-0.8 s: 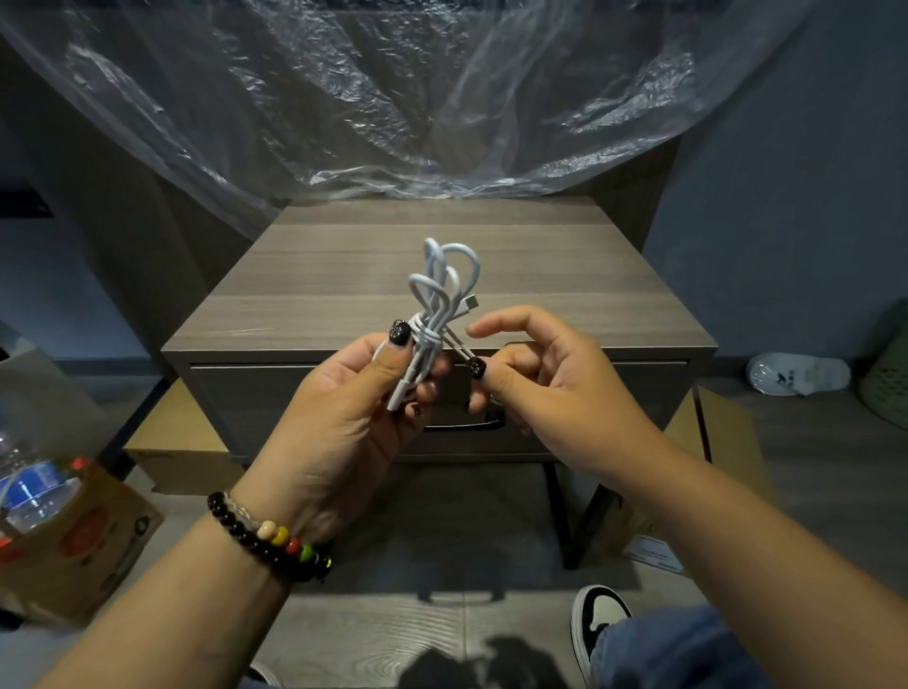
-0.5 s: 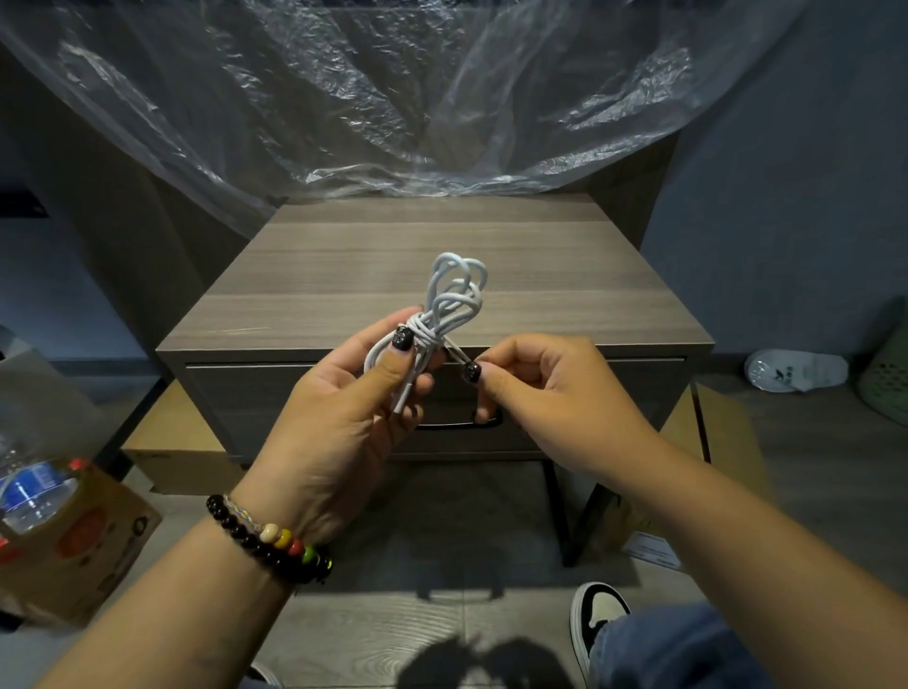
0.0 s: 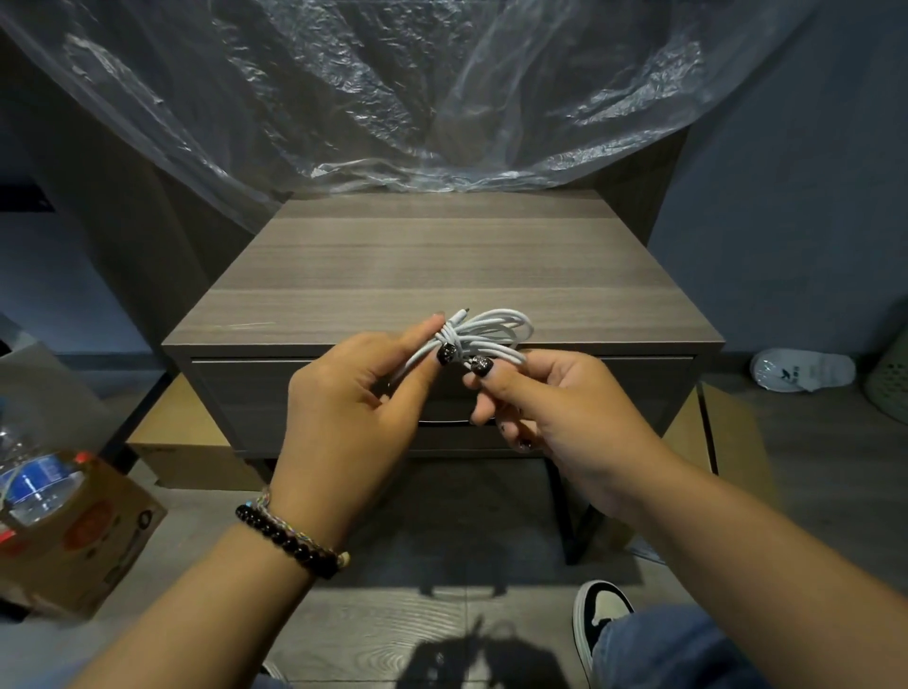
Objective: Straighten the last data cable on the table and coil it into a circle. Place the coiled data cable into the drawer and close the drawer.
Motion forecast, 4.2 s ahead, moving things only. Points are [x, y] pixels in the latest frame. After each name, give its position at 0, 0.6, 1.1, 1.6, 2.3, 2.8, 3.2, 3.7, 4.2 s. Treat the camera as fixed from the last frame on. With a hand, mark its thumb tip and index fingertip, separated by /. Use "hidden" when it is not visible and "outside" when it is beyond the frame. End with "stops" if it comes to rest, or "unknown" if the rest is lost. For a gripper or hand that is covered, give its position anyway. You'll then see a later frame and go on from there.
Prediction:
coiled white data cable: [463, 338] [470, 343] [468, 372] [459, 366] [484, 365] [490, 364] [508, 354] [549, 323] [549, 342]
left hand: [440, 354]/[442, 300] [432, 359]/[447, 308] [462, 388]/[472, 351] [461, 395]/[433, 346] [502, 418]/[493, 376] [452, 417]/[455, 382] [453, 412]/[460, 371] [470, 457]/[470, 389] [483, 428]/[465, 426]
right hand: [479, 366]/[463, 382] [473, 371]/[455, 370] [476, 363]/[466, 376] [464, 362]/[468, 388] [493, 359]/[476, 379] [477, 374]/[475, 372] [498, 362]/[497, 354] [541, 337]/[545, 303] [541, 358]/[539, 326]

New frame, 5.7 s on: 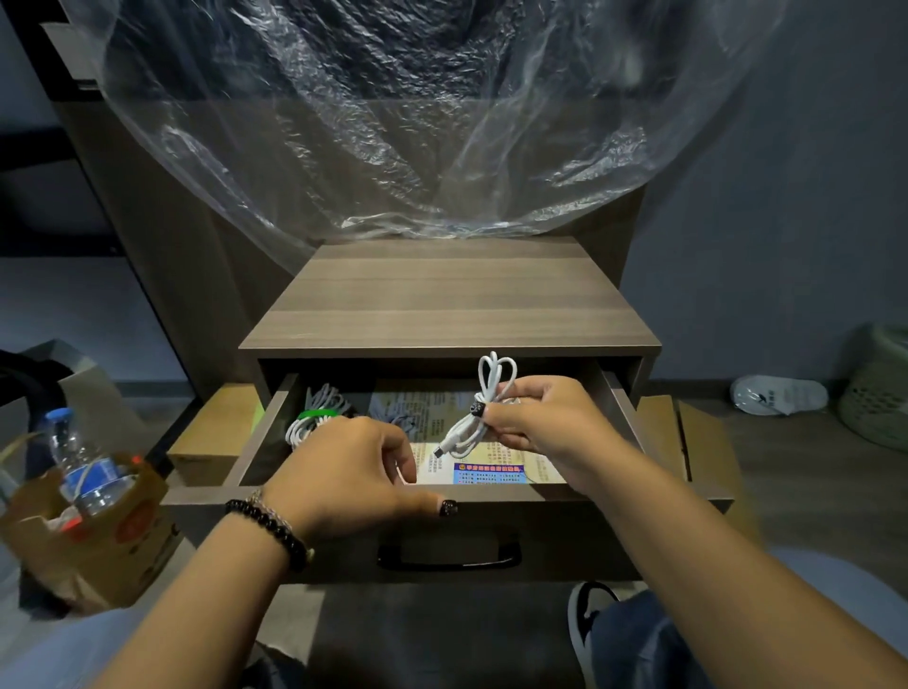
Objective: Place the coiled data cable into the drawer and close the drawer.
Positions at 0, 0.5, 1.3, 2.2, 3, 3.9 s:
coiled white data cable: [478, 411] [423, 423] [406, 434] [402, 420] hidden hidden
wooden drawer with black handle: [448, 526] [444, 533] [444, 533] [449, 509] [450, 420] [450, 394]
left hand: [447, 498]/[408, 477] [386, 437]/[382, 436] [393, 444]/[387, 441] [407, 461]/[405, 432] [417, 383]/[386, 325] [415, 360]/[394, 331]
right hand: [484, 418]/[484, 404] [431, 426]/[429, 425] [418, 439]/[419, 426] [460, 444]/[460, 433] [470, 386]/[492, 319] [473, 367]/[487, 329]

